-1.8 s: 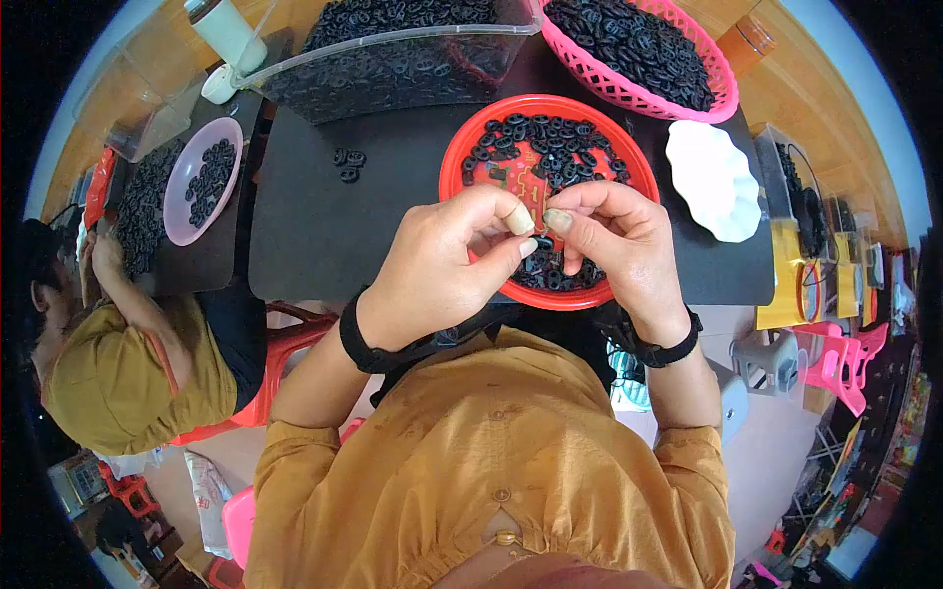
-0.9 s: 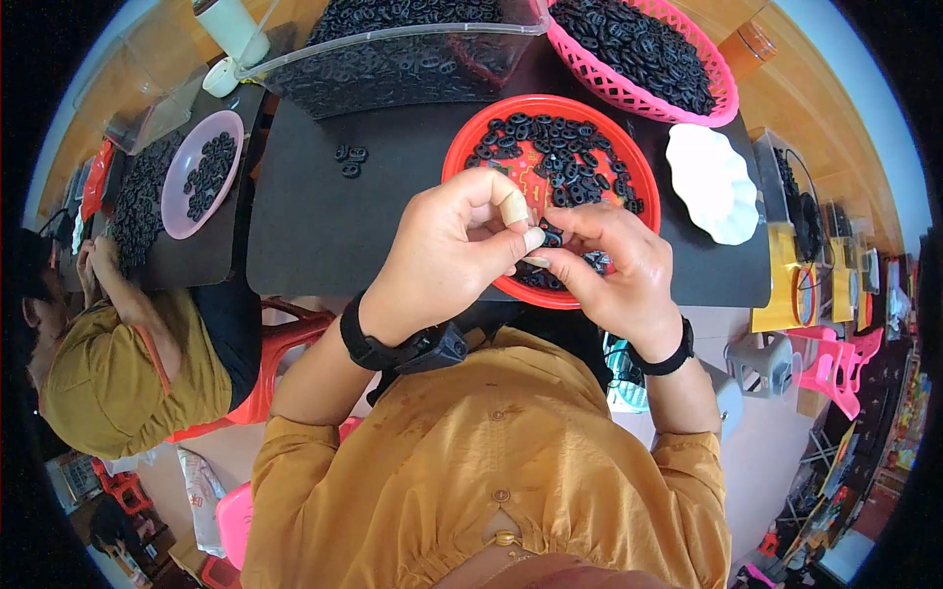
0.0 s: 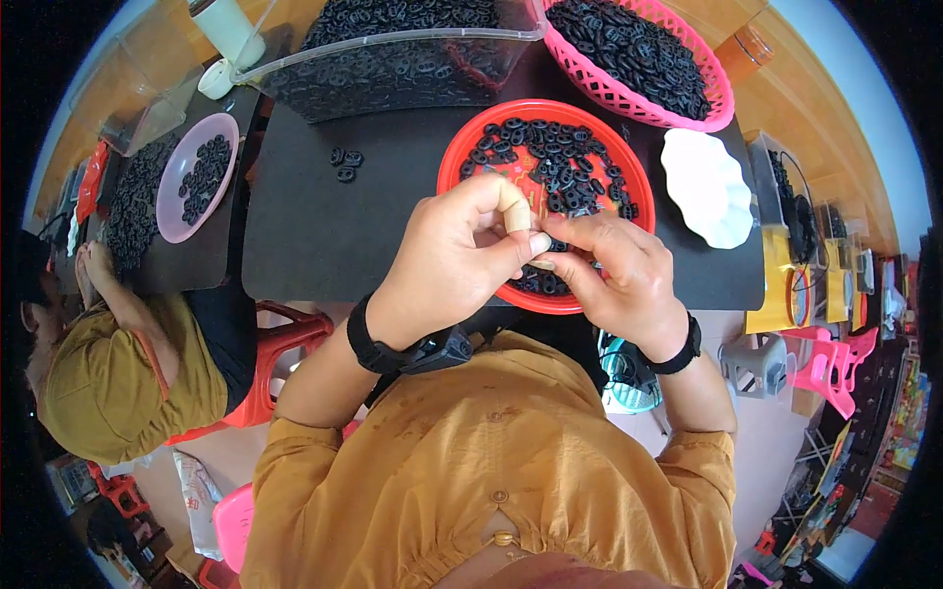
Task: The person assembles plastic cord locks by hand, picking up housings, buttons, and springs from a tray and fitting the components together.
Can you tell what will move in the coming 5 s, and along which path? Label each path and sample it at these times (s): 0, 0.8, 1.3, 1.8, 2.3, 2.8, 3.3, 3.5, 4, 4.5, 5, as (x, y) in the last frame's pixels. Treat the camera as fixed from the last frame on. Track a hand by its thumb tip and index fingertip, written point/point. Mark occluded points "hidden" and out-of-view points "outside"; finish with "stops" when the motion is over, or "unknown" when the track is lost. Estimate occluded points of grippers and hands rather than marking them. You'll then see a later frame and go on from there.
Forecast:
black oval cord lock housing: (554, 244) (565, 266) (561, 277) (563, 284) (561, 327) (558, 386) (549, 465) (499, 314) (504, 274) (529, 309) (522, 295)
left hand: (539, 241)/(514, 237) (542, 262)/(533, 243) (547, 273)/(550, 258) (551, 274)/(558, 266) outside outside (511, 495)/(453, 481) (489, 315)/(437, 314) (498, 279)/(517, 247) (523, 313)/(540, 285) (514, 300)/(529, 276)
right hand: (547, 264)/(552, 223) (556, 285)/(552, 245) (571, 294)/(569, 263) (570, 287)/(575, 268) (622, 404)/(638, 322) (578, 336)/(583, 297) (619, 525)/(631, 501) (600, 520)/(545, 519) (659, 315)/(651, 286) (536, 314)/(539, 304) (548, 347)/(539, 341)

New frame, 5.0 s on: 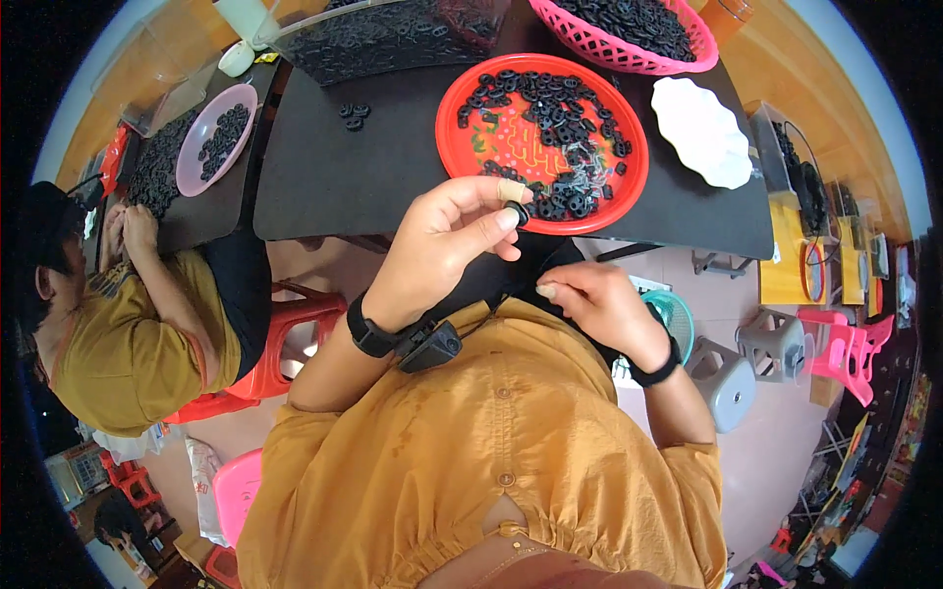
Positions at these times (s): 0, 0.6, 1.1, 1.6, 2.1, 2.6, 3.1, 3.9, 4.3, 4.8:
black oval cord lock housing: (517, 214) (526, 164) (540, 164) (538, 166) (537, 162) hidden hidden hidden hidden hidden
small black cord lock button: hidden (574, 164) (550, 141) (540, 149) hidden hidden hidden hidden hidden hidden
black oval cord lock housing: hidden hidden hidden hidden hidden hidden (599, 128) (552, 132) (535, 139) (499, 159)
left hand: (509, 217)/(524, 196) (518, 170)/(530, 148) (523, 165)/(530, 146) (521, 169)/(519, 151) (517, 157)/(506, 151) (507, 156)/(499, 129) (492, 167)/(488, 150) (530, 152)/(536, 129) (515, 138)/(526, 119) (487, 162)/(495, 143)
right hand: (553, 288)/(544, 283) (590, 159)/(570, 138) (563, 144)/(555, 126) (552, 152)/(543, 136) (534, 183)/(540, 148) (633, 55)/(633, 38) (604, 134)/(603, 125) (566, 126)/(566, 132) (562, 139)/(554, 133) (568, 157)/(569, 158)

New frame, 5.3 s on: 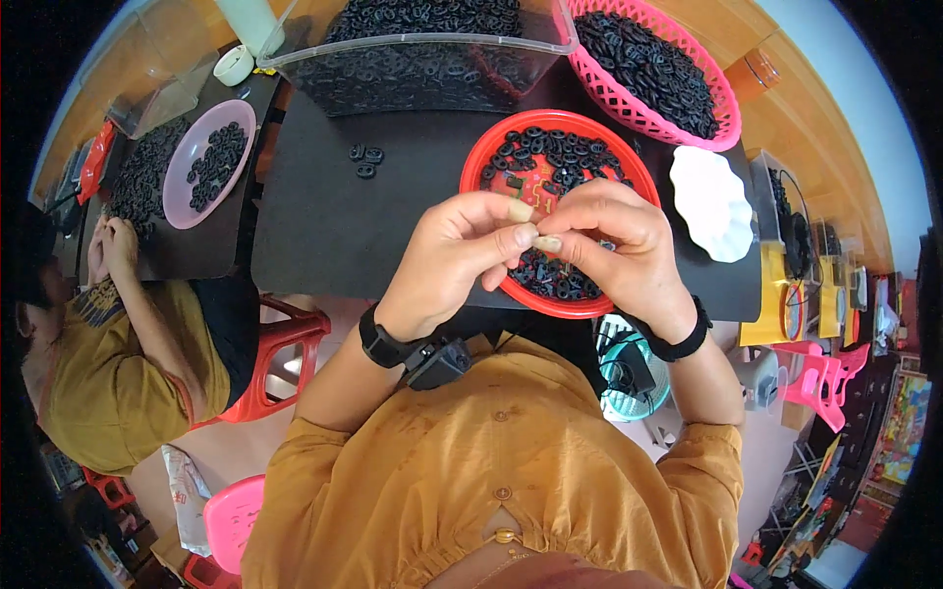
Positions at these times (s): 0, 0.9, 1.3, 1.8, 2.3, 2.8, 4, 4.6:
black oval cord lock housing: (536, 236) (490, 199) hidden hidden hidden hidden hidden (553, 242)
small black cord lock button: hidden (521, 188) (555, 226) (586, 236) (587, 242) (585, 245) (608, 240) (595, 237)
left hand: (526, 228)/(533, 219) (479, 203)/(477, 194) (539, 223)/(535, 211) (563, 236)/(562, 222) (569, 242)/(566, 224) (569, 244)/(569, 233) (485, 200)/(488, 194) (546, 255)/(557, 225)
right hand: (547, 242)/(547, 228) (532, 196)/(537, 189) (563, 232)/(550, 226) (593, 240)/(580, 223) (595, 246)/(582, 232) (589, 249)/(579, 241) (620, 247)/(613, 234) (604, 246)/(597, 227)

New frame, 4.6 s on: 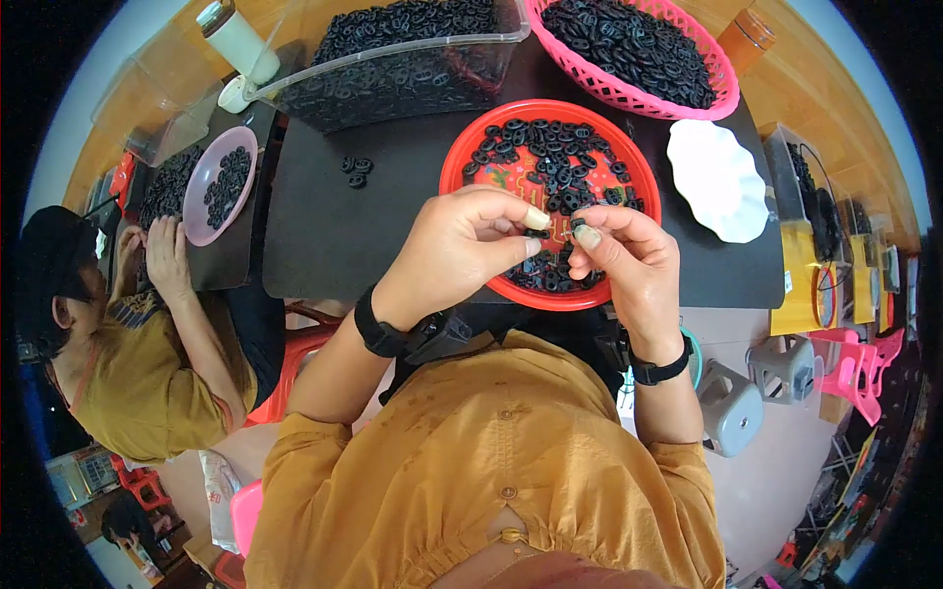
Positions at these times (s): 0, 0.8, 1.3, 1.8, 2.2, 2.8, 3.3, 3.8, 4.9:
small black cord lock button: (578, 225) (564, 212) (555, 211) (566, 211) (554, 220) (547, 225) (548, 230) (543, 232) hidden
left hand: (529, 247)/(538, 216) (541, 234)/(545, 220) (535, 226)/(550, 210) (529, 230)/(538, 217) (522, 237)/(531, 221) (524, 246)/(522, 232) (528, 248)/(524, 236) (528, 242)/(521, 228) (515, 243)/(494, 244)
right hand: (588, 234)/(579, 214) (581, 218)/(565, 195) (572, 217)/(559, 194) (581, 214)/(571, 192) (569, 224)/(559, 205) (569, 231)/(553, 211) (569, 236)/(551, 216) (559, 239)/(546, 223) (539, 266)/(541, 243)

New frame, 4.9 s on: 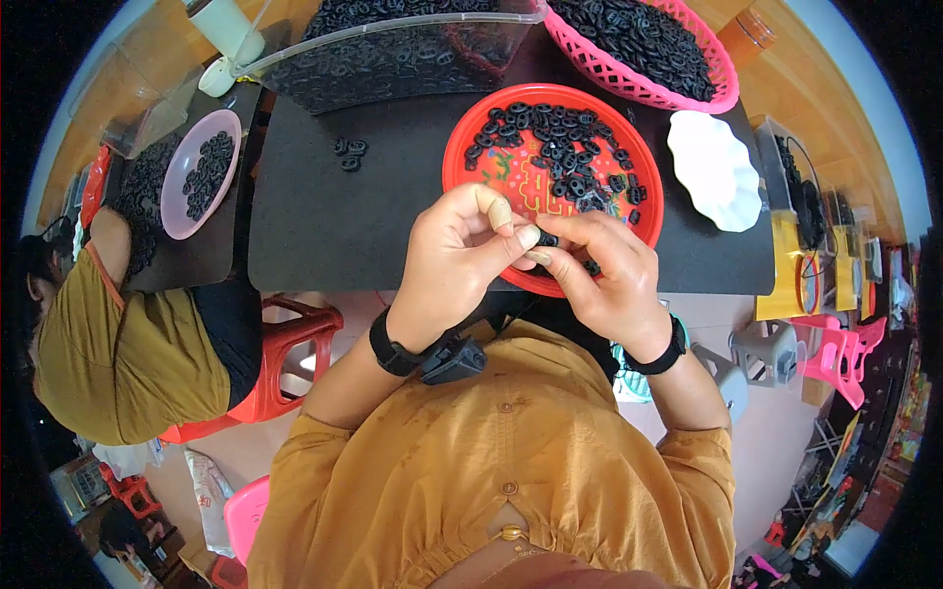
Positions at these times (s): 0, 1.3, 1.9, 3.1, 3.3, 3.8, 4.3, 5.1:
small black cord lock button: hidden hidden (588, 204) (576, 213) (572, 216) (570, 220) (596, 272) (615, 227)
tiny metal spring: hidden hidden hidden hidden hidden (584, 234) (592, 232) (603, 230)
left hand: (525, 229)/(504, 230) (460, 146)/(458, 142) (499, 220)/(505, 214) (562, 220)/(572, 198) (560, 223)/(570, 202) (552, 216)/(559, 195) (575, 256)/(576, 252) (514, 162)/(517, 151)
right hand: (549, 253)/(553, 229) (501, 154)/(512, 142) (607, 206)/(600, 195) (591, 233)/(600, 215) (582, 230)/(587, 217) (616, 233)/(596, 209) (608, 266)/(586, 263) (622, 230)/(614, 216)

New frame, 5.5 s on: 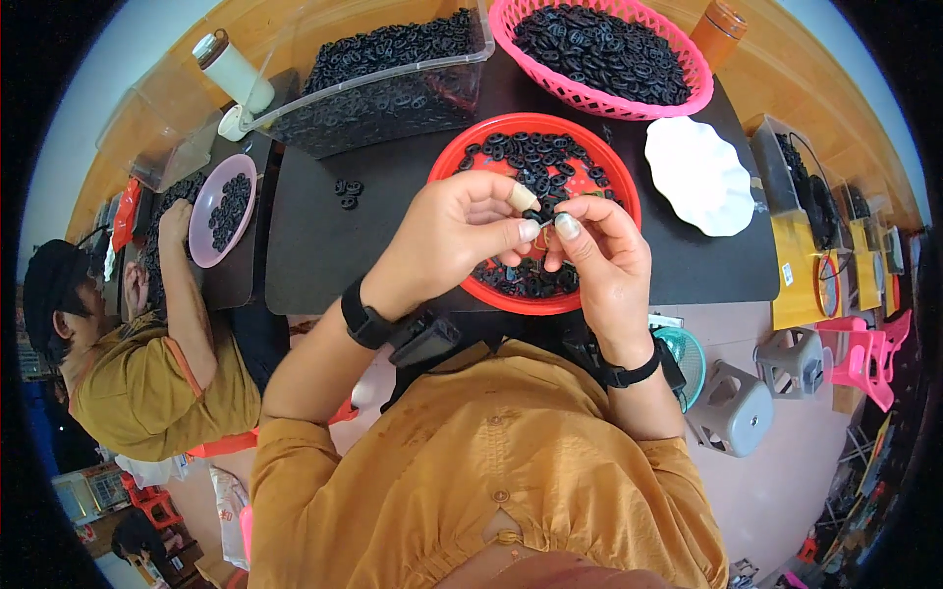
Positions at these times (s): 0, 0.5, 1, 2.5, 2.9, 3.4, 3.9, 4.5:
small black cord lock button: (558, 219) (541, 223) (529, 232) (525, 239) (519, 246) hidden hidden hidden
black oval cord lock housing: hidden (527, 245) (522, 251) (516, 255) (513, 258) (514, 253) (514, 261) (516, 246)
left hand: (531, 233)/(534, 212) (512, 248)/(521, 225) (509, 251)/(506, 229) (495, 258)/(495, 255) (499, 258)/(491, 254) (494, 250)/(480, 249) (499, 250)/(477, 254) (499, 240)/(474, 240)
right hand: (563, 226)/(558, 210) (551, 229)/(546, 209) (540, 237)/(533, 222) (536, 243)/(529, 226) (531, 252)/(522, 232) (519, 268)/(516, 230) (518, 271)/(519, 248) (520, 258)/(518, 228)

